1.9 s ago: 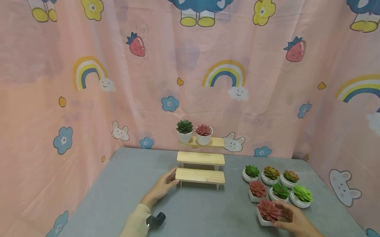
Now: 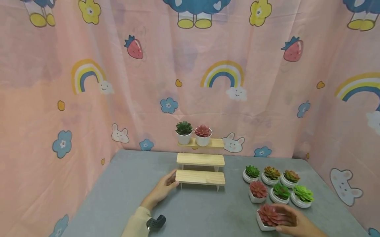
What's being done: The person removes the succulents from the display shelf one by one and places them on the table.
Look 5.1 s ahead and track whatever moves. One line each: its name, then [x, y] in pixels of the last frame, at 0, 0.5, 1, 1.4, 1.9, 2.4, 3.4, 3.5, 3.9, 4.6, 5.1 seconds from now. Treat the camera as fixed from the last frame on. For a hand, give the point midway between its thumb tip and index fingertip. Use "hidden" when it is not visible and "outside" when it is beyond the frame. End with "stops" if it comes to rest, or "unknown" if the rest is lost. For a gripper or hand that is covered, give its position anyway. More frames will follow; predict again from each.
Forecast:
right hand: [277, 212] [280, 196] [268, 182] [253, 173] [240, 162] [229, 151] [214, 133] [213, 133] [210, 131] [209, 133] [212, 135]

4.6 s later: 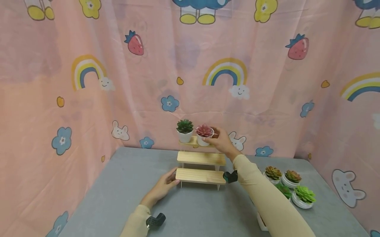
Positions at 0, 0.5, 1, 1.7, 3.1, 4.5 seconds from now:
red succulent in round white pot: [204, 135] [208, 137] [214, 141] [220, 148] [256, 174] [288, 197]
right hand: [210, 132] [214, 134] [221, 138] [225, 145] [261, 170] [295, 189]

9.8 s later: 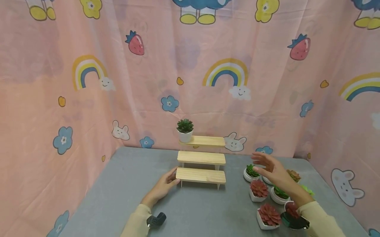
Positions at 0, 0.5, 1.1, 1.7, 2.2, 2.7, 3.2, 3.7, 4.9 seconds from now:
dark green succulent in round white pot: [185, 130] [185, 130] [185, 130] [185, 130] [185, 130] [186, 129] [186, 130] [187, 132] [199, 142]
right hand: [257, 159] [242, 154] [226, 147] [211, 136] [201, 130] [194, 128] [192, 128] [192, 130] [204, 142]

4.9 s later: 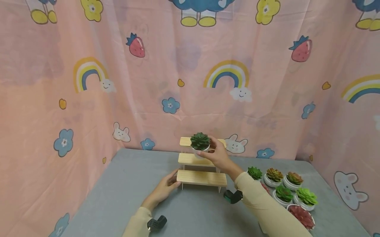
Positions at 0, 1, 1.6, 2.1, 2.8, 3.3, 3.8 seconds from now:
dark green succulent in round white pot: [200, 144] [218, 157] [237, 163] [253, 169] [268, 177] [274, 182] [287, 188]
right hand: [205, 144] [223, 155] [244, 160] [259, 166] [276, 173] [284, 178] [295, 182]

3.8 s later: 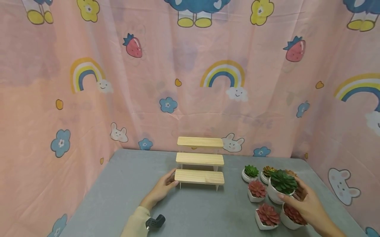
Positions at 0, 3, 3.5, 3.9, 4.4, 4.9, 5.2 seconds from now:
dark green succulent in round white pot: [282, 186] hidden [325, 220] stops

